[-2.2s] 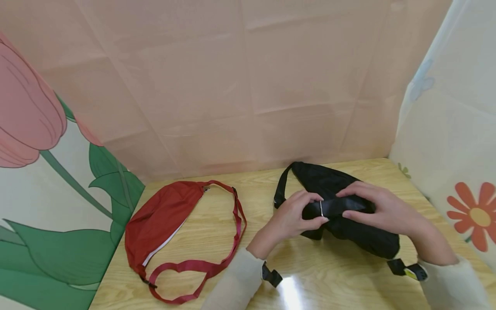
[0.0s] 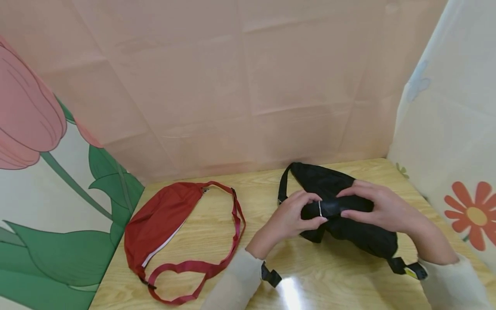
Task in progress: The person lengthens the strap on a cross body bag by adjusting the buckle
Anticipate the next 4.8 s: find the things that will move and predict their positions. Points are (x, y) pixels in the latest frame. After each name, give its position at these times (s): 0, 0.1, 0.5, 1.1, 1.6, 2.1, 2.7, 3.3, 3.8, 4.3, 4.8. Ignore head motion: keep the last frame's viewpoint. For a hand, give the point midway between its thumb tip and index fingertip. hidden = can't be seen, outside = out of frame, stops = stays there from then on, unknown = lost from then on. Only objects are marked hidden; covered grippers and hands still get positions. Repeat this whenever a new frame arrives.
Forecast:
left hand: (332, 211) (332, 211) (332, 211) (332, 212) (331, 212) (329, 211) (326, 213) (324, 217) (320, 218) stops
right hand: (350, 209) (351, 208) (350, 207) (347, 211) (347, 208) (346, 207) (343, 209) (341, 214) (349, 210) (358, 212) (362, 224)

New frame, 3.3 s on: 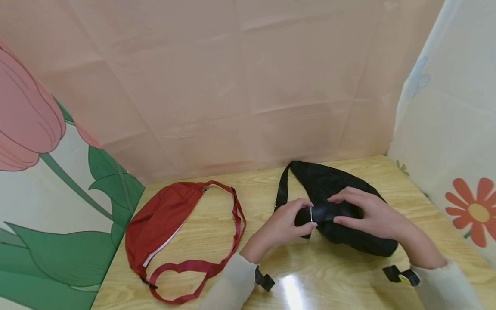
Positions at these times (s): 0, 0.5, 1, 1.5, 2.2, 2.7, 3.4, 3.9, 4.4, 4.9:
black cross body bag: (341, 208) (340, 206) (342, 205) (344, 205) (347, 208) (349, 208) (353, 207) (355, 205) stops
left hand: (324, 215) (321, 216) (319, 216) (318, 216) (322, 227) (322, 233) (318, 233) (318, 232) (318, 231) (317, 228)
right hand: (341, 212) (349, 207) (359, 210) (362, 221) (367, 236) (367, 235) (373, 233) (376, 230) (380, 229) (382, 227)

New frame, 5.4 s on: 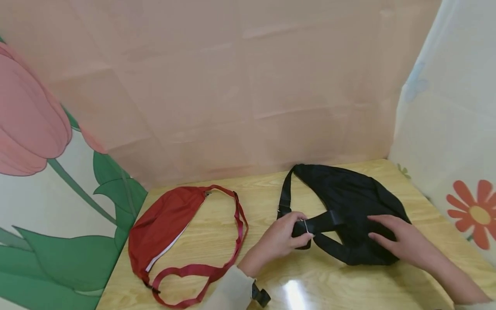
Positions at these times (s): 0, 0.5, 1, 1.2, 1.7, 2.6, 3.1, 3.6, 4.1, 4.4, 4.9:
black cross body bag: (360, 208) (361, 207) (360, 207) (361, 205) (360, 199) (354, 194) (352, 193) (352, 193) (355, 192) stops
left hand: (319, 226) (321, 219) (319, 213) (318, 212) (316, 210) (315, 212) stops
right hand: (377, 227) (345, 244) (342, 235) (348, 229) (352, 222) (358, 217) (362, 215) (369, 214) (375, 213) (379, 213) (383, 212)

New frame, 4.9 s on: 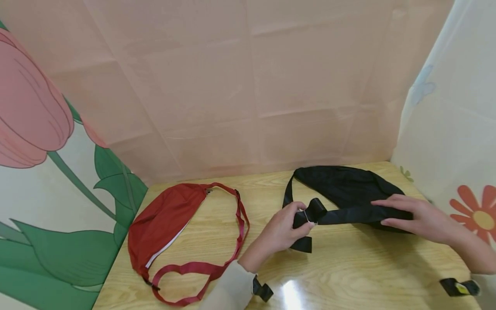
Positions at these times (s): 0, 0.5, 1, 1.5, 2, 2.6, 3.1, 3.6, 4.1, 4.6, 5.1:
right hand: (387, 215) (389, 215) (390, 216) (394, 218) (396, 220) (397, 219) (397, 219) (395, 217) (399, 217) (400, 217) (403, 215)

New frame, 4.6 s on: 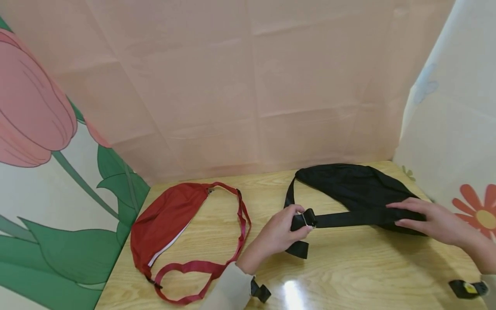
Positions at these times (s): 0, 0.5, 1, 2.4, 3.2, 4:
black cross body bag: (368, 192) (370, 192) (372, 192) (379, 197) (383, 202) (392, 196)
left hand: (317, 220) (317, 219) (313, 217) (321, 245) (319, 258) (316, 264)
right hand: (402, 216) (405, 215) (410, 215) (406, 243) (382, 209) (389, 208)

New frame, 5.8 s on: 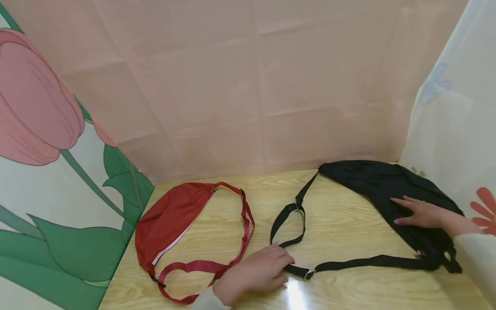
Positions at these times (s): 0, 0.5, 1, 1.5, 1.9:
left hand: (300, 272) (276, 255) (255, 247) (245, 245) (243, 241)
right hand: (405, 211) (390, 206) (359, 199) (334, 193) (318, 191)

